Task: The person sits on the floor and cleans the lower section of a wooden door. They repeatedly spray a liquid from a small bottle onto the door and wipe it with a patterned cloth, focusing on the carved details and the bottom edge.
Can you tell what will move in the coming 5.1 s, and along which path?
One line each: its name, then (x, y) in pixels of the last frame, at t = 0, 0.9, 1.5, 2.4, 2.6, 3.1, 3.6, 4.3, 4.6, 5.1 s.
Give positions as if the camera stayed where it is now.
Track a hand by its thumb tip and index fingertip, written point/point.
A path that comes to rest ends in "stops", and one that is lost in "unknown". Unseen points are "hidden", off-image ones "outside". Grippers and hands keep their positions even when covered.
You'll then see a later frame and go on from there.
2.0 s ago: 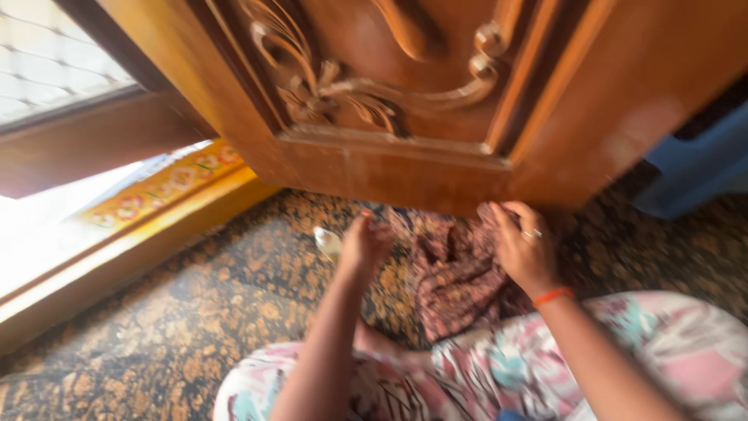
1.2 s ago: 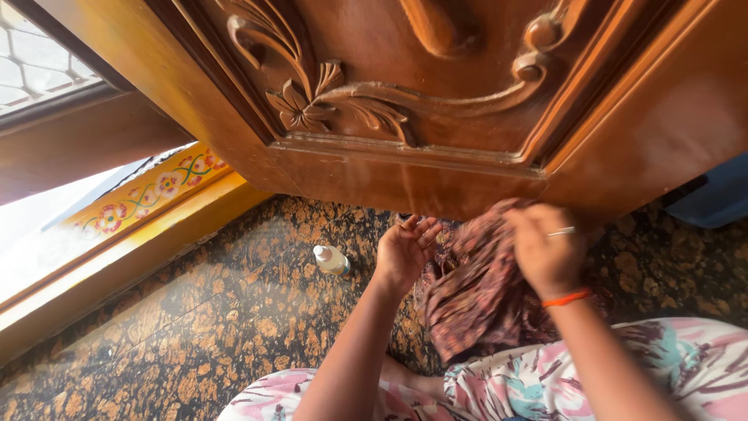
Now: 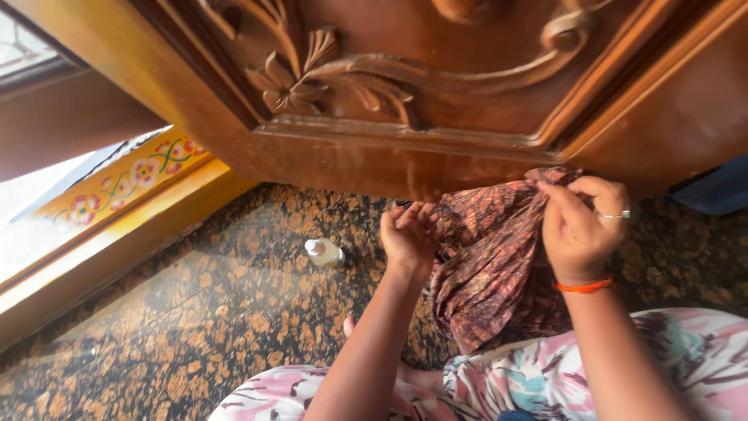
maroon patterned cloth: (493, 260) (506, 272) (504, 275) (511, 275) (509, 272) (494, 269) (481, 282) (489, 277) (476, 269) (486, 272)
left hand: (398, 209)/(421, 202) (390, 205)/(420, 201) (392, 205)/(421, 201) (396, 204)/(421, 202) (398, 205)/(420, 204) (397, 205)/(421, 201) (402, 204)/(420, 206) (434, 238)/(438, 240) (379, 222)/(377, 223) (420, 209)/(412, 198)
right hand: (558, 192)/(548, 191) (585, 213)/(578, 210) (584, 227)/(585, 225) (593, 226)/(593, 218) (601, 206)/(609, 194) (547, 191)/(546, 187) (482, 237)/(475, 233) (609, 215)/(609, 212) (644, 175)/(628, 160) (613, 202)/(614, 161)

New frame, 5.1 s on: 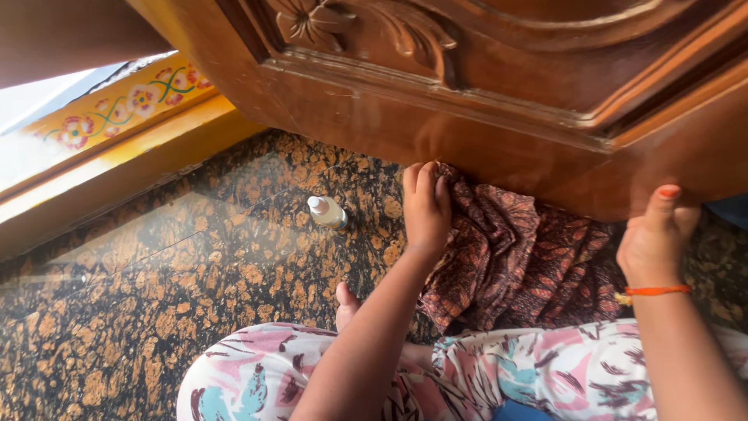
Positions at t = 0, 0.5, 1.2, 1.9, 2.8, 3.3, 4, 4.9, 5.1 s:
maroon patterned cloth: (503, 257) (493, 244) (504, 243) (493, 229) (496, 205) (503, 232) (499, 209) (490, 212) (520, 235)
left hand: (442, 179)/(435, 165) (444, 163)/(390, 150) (516, 175)/(468, 118) (504, 154)/(430, 102) (576, 226)/(541, 157) (553, 188)/(503, 124) (603, 231)/(581, 157) (573, 213)/(591, 174) (529, 179)/(523, 131)

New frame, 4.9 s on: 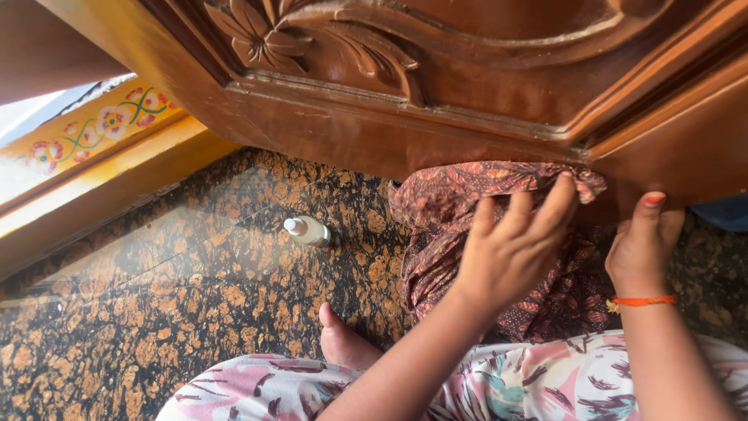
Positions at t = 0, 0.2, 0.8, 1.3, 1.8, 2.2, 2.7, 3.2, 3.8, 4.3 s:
maroon patterned cloth: (467, 228) (499, 251) (497, 255) (478, 236) (488, 253) (501, 259) (503, 259) (463, 232) (482, 265) (507, 285)
left hand: (552, 224)/(565, 185) (505, 192)/(493, 144) (511, 186)/(492, 137) (569, 224)/(533, 159) (481, 178)/(423, 129) (540, 224)/(519, 170) (544, 222)/(493, 153) (593, 247)/(581, 161) (409, 176)/(392, 121) (467, 296)/(476, 206)
right hand: (654, 203)/(653, 156) (653, 203)/(650, 160) (655, 204)/(655, 156) (657, 199)/(648, 158) (646, 196)/(644, 159) (657, 199)/(649, 156) (647, 200)/(644, 156) (661, 199)/(653, 150) (646, 199)/(632, 175) (631, 208)/(693, 192)

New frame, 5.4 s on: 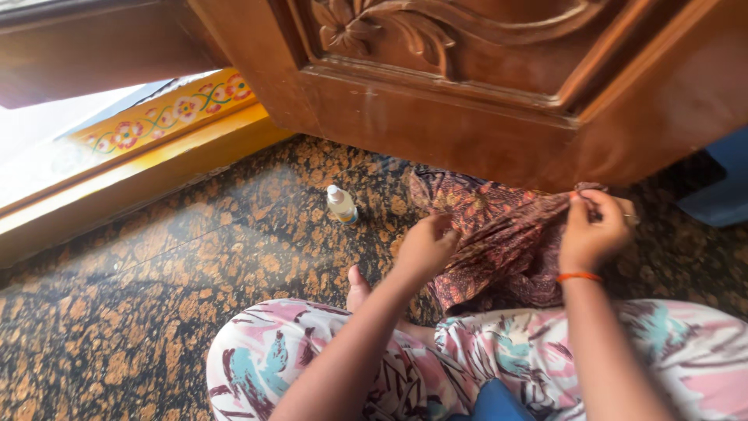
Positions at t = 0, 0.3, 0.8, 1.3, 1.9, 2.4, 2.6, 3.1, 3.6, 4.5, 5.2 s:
maroon patterned cloth: (503, 240) (482, 241) (493, 228) (496, 227) (500, 234) (499, 232) (504, 234) (501, 238) (533, 243) (539, 247) (523, 242)
small white spray bottle: (341, 205) (341, 205) (341, 205) (341, 205) (348, 198) (379, 196) (385, 223) (412, 237) (505, 196) (530, 148) (502, 141)
left hand: (457, 234)/(449, 216) (440, 207)/(434, 195) (421, 197)/(420, 183) (409, 193)/(401, 180) (358, 200)/(321, 189) (350, 181)/(363, 175) (335, 183)/(375, 193) (389, 189)/(420, 220) (546, 148)/(537, 188) (588, 109)/(546, 141) (551, 106)/(514, 134)
right hand: (579, 197)/(585, 196) (513, 186)/(514, 188) (438, 160)/(439, 157) (426, 160)/(425, 159) (503, 247)/(500, 241) (502, 252)/(499, 246) (504, 254)/(501, 247) (513, 239)/(511, 237) (565, 203)/(569, 200) (562, 207)/(561, 198) (562, 208)/(562, 199)

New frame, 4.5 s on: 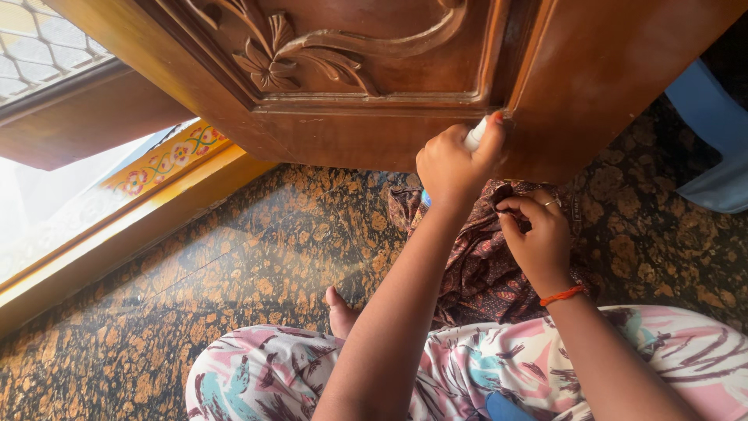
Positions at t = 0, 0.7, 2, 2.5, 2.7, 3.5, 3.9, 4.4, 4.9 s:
maroon patterned cloth: (485, 257) (470, 253) (463, 249) (461, 251) (460, 249) (461, 242) (448, 232) (447, 195) (459, 203)
small white spray bottle: (458, 161) (429, 158) (393, 153) (305, 214) (302, 217) (315, 223) stops
left hand: (499, 119)/(472, 152) (463, 121)/(440, 149) (435, 120)/(409, 141) (311, 203)/(310, 211) (312, 198)/(295, 207) (385, 190)/(395, 184) (383, 154)/(416, 148) (382, 146)/(420, 141) (379, 148)/(411, 145)
right hand: (505, 214)/(502, 207) (505, 216)/(503, 207) (504, 215)/(501, 207) (504, 218)/(501, 206) (498, 222)/(499, 209) (519, 143)/(513, 116) (504, 146)/(495, 113) (403, 131)/(391, 100) (437, 144)/(455, 100)

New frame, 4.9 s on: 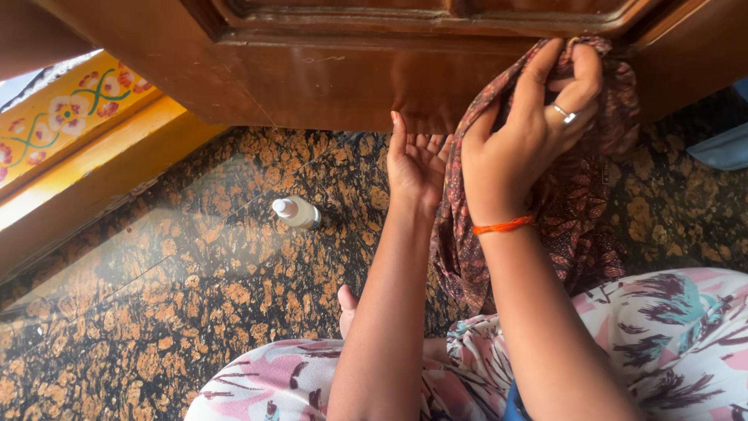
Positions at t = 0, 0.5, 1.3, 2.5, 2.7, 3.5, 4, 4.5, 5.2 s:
maroon patterned cloth: (538, 187) (547, 190) (529, 211) (518, 214) (508, 215) (496, 210) (493, 209) (521, 211) (509, 210)
left hand: (391, 114)/(418, 111) (399, 120)/(415, 104) (388, 125)/(423, 121) (378, 128)/(418, 125) (373, 130)/(422, 121) (364, 134)/(417, 120) stops
right hand: (499, 109)/(551, 45) (476, 89)/(488, 50) (620, 106)/(630, 53) (616, 121)/(624, 62) (589, 114)/(600, 63) (529, 99)/(515, 58) (544, 105)/(571, 51) (458, 98)/(456, 33) (562, 122)/(599, 55)

